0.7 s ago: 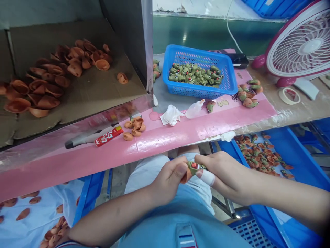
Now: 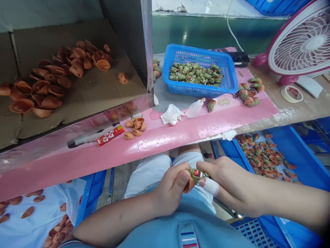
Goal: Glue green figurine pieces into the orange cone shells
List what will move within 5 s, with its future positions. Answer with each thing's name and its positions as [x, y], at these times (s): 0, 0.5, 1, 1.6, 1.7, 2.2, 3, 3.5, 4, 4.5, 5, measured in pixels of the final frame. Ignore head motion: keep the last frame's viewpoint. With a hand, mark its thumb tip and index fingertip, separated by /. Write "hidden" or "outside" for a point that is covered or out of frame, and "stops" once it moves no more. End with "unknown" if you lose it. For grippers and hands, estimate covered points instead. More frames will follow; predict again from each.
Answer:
orange cone shell: [189, 182] [190, 188] [186, 172] [181, 160] [181, 160] [183, 162] [191, 170] [188, 166] [186, 161] [186, 152] [189, 155]
green figurine piece: [197, 176] [199, 180] [195, 166] [193, 156] [193, 155] [195, 156] [205, 166] [204, 162] [202, 158] [204, 155] [207, 151]
left hand: [188, 170]/[187, 189] [190, 175]/[189, 193] [184, 158]/[184, 178] [181, 144]/[184, 172] [181, 145]/[184, 172] [181, 147]/[187, 172] [191, 158]/[192, 184] [192, 163]/[187, 177] [185, 162]/[190, 157] [183, 157]/[186, 142] [185, 164]/[189, 158]
right hand: [196, 182]/[206, 186] [198, 189]/[208, 193] [193, 170]/[203, 177] [193, 156]/[198, 167] [195, 153]/[203, 166] [195, 159]/[202, 160] [205, 171]/[209, 172] [204, 173]/[203, 167] [209, 162]/[200, 149] [207, 162]/[201, 153] [204, 159]/[203, 146]

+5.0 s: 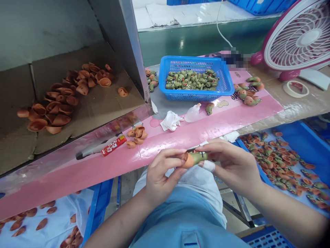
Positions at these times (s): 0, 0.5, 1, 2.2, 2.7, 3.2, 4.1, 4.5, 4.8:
orange cone shell: [187, 161] [185, 156] [184, 160] [212, 116] stops
green figurine piece: [199, 157] [193, 155] [193, 156] [218, 117] stops
clear glue squeeze bottle: [192, 113] [192, 113] [192, 113] [198, 111] [214, 130] [238, 161] [221, 169] stops
orange cone shell: hidden hidden hidden [150, 134] [169, 148] [178, 153] stops
left hand: [183, 170]/[186, 164] [188, 162]/[185, 164] [186, 158]/[186, 160] [153, 137]/[151, 130] [168, 149]/[168, 140] [182, 159]/[176, 148] [179, 151]/[175, 150] stops
right hand: [202, 164]/[199, 152] [207, 163]/[197, 159] [201, 158]/[195, 153] [191, 118]/[196, 111] [216, 135]/[217, 127] [235, 165]/[232, 146] [214, 175]/[223, 154] [214, 174]/[221, 154] [214, 173]/[220, 155]

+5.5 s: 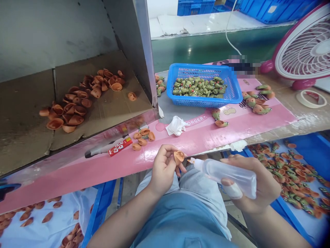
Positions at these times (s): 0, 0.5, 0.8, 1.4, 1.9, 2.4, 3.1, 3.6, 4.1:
clear glue squeeze bottle: [227, 176] [230, 174] [226, 173] [219, 177] [222, 174] [225, 164] [193, 119] stops
orange cone shell: [179, 157] [180, 158] [181, 159] [179, 159] [180, 159] [174, 154] [162, 147] hidden hidden
left hand: [181, 154]/[177, 152] [182, 154]/[178, 153] [181, 155]/[179, 153] [181, 155]/[177, 154] [182, 155]/[178, 153] [177, 151]/[173, 149] [167, 146]/[159, 142] unknown
right hand: [221, 177]/[228, 165] [222, 175]/[230, 161] [219, 174]/[227, 160] [213, 180]/[220, 166] [216, 177]/[222, 163] [223, 167]/[224, 155] [194, 128]/[195, 115] [209, 79]/[211, 76] [210, 80]/[212, 77]

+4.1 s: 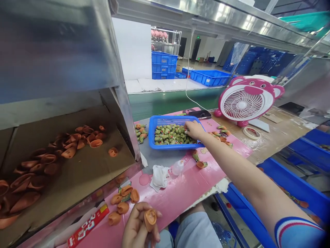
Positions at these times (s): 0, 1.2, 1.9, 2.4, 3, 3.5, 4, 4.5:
orange cone shell: hidden [172, 234] [175, 234] [170, 237] [175, 246] outside [173, 237] [172, 234]
green figurine piece: hidden [178, 233] [180, 235] [180, 234] [181, 245] [183, 247] [179, 235] [180, 230]
right hand: [184, 128]/[186, 125] [188, 245]/[180, 232] [193, 242]/[179, 235] [191, 242]/[179, 235] outside outside [190, 247]/[180, 238] [190, 239]/[182, 230]

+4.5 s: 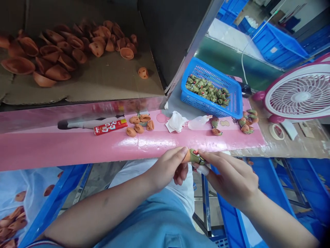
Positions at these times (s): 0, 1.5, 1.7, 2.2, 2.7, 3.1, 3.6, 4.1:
orange cone shell: [186, 156] [189, 197] [189, 198] [187, 183] [185, 181] [184, 179] [183, 165] [189, 172]
green figurine piece: [196, 156] [197, 195] [196, 196] [194, 178] [191, 176] [190, 174] [199, 163] [201, 171]
left hand: [186, 146]/[187, 165] [198, 210]/[184, 195] [198, 210]/[185, 198] [191, 173]/[186, 191] [187, 171]/[184, 189] [185, 168]/[183, 186] [183, 154]/[186, 180] [190, 161]/[192, 187]
right hand: [203, 166]/[200, 157] [203, 187]/[207, 194] [202, 190]/[207, 197] [197, 184]/[205, 190] [192, 171]/[196, 189] [190, 168]/[192, 185] [206, 174]/[201, 158] [207, 176]/[201, 168]

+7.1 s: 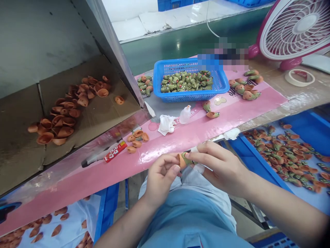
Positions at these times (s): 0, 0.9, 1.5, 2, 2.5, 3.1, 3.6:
clear glue squeeze bottle: [185, 115] [185, 115] [185, 115] [185, 115] [185, 115] [184, 115] [197, 123]
orange cone shell: [181, 161] [180, 162] [181, 166] [187, 156] [225, 105] [228, 102] [228, 102]
green figurine piece: [188, 159] [185, 159] [186, 163] [192, 154] [231, 107] [234, 104] [234, 104]
orange cone shell: [145, 137] [145, 137] [145, 137] [145, 137] [145, 137] [151, 142] [164, 157]
left hand: [179, 166]/[179, 165] [183, 164]/[183, 167] [184, 166]/[180, 169] [185, 158]/[182, 158] [145, 149]/[143, 143] [151, 144]/[155, 138] [167, 155]/[163, 149]
right hand: [201, 162]/[187, 159] [199, 159]/[184, 157] [198, 164]/[186, 162] [201, 153]/[192, 148] [231, 112]/[234, 108] [185, 125]/[192, 108] [198, 128]/[200, 120]

